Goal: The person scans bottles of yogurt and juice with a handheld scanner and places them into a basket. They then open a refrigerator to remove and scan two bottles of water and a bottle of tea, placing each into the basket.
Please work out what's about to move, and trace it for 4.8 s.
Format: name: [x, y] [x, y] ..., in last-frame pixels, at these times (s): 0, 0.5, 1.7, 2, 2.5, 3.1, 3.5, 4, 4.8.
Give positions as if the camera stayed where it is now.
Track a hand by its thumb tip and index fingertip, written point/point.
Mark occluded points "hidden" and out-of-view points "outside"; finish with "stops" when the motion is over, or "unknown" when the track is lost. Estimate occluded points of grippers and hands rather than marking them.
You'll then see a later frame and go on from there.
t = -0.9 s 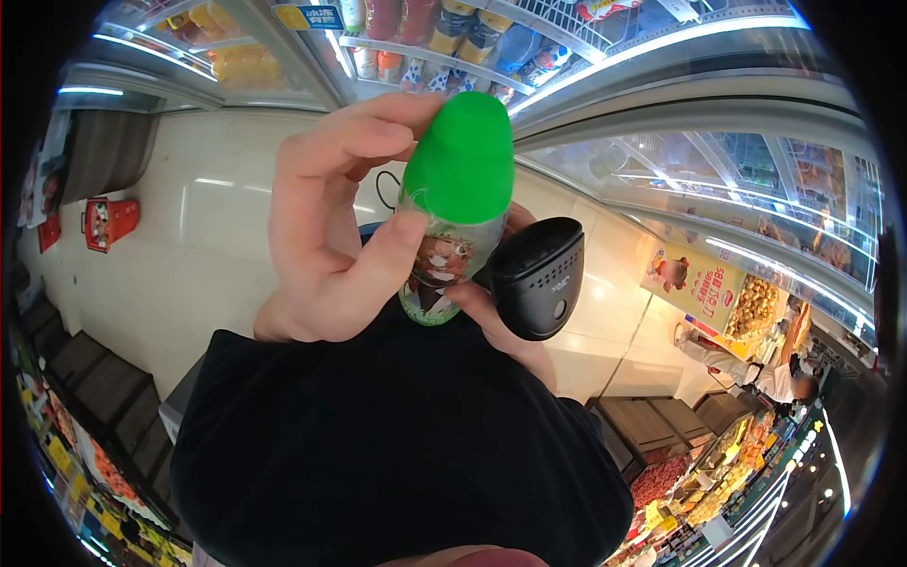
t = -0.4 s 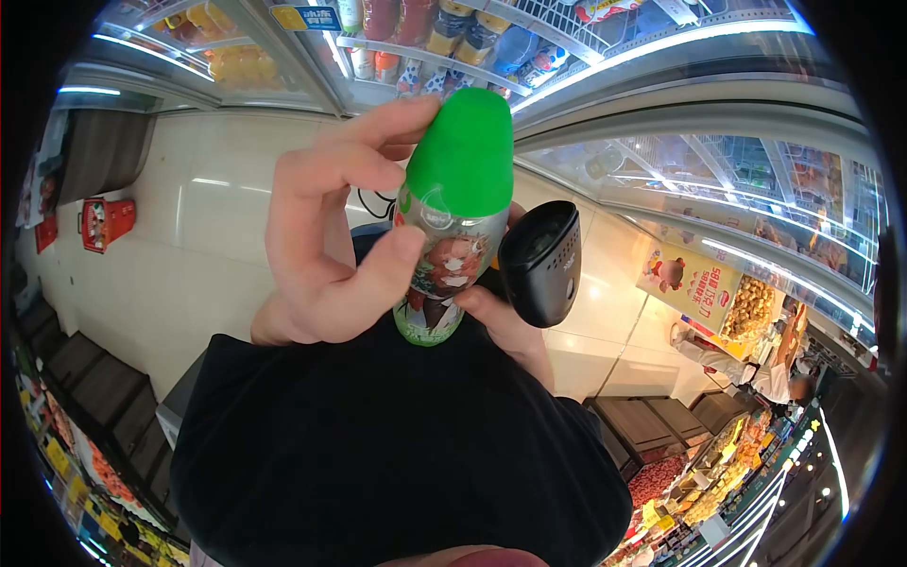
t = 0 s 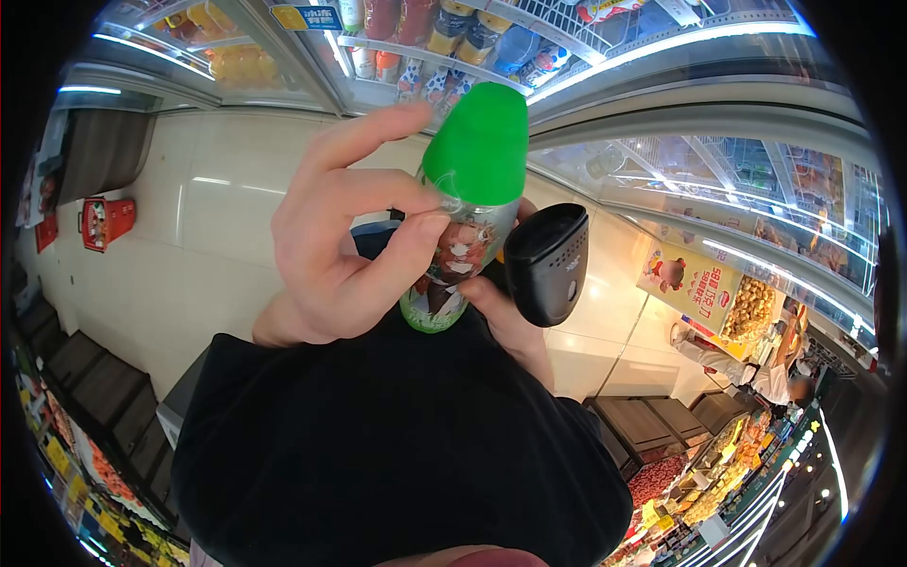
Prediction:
clear water bottle with green cap: [463, 220] [469, 221] [472, 206] [476, 198] [480, 214] [478, 226] [482, 233] [494, 229] [546, 218]
black handheld barcode scanner: [546, 264] [551, 265] [549, 263] [552, 255] [563, 240] [560, 230] [563, 226] [562, 224] [606, 213]
left hand: [426, 213]/[419, 187] [433, 201]/[432, 180] [437, 179]/[438, 169] [434, 180]/[438, 172] [368, 163]/[376, 139] [373, 188]/[377, 166] [366, 188]/[367, 169] [347, 167]/[383, 148] [437, 155]/[458, 144]
right hand: [453, 289]/[489, 193] [456, 288]/[496, 192] [452, 268]/[512, 184] [454, 256]/[513, 174] [492, 275]/[495, 185] [506, 282]/[482, 188] [521, 289]/[474, 206] [523, 274]/[495, 192] [575, 256]/[523, 188]

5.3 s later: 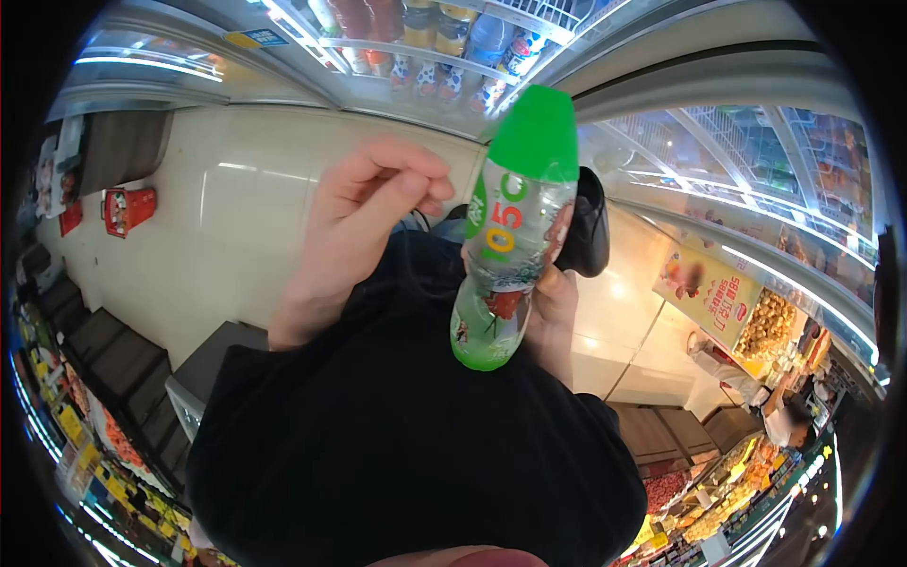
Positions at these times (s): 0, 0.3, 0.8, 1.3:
clear water bottle with green cap: [516, 227] [560, 228] [588, 222] [580, 208]
black handheld barcode scanner: [587, 224] [625, 229] [642, 232] [634, 218]
left hand: [413, 181]/[434, 168] [493, 194]/[503, 178] [461, 138]/[471, 152] [429, 149]/[426, 149]
right hand: [552, 273]/[497, 211] [593, 268]/[548, 207] [615, 250]/[595, 208] [609, 228]/[588, 198]

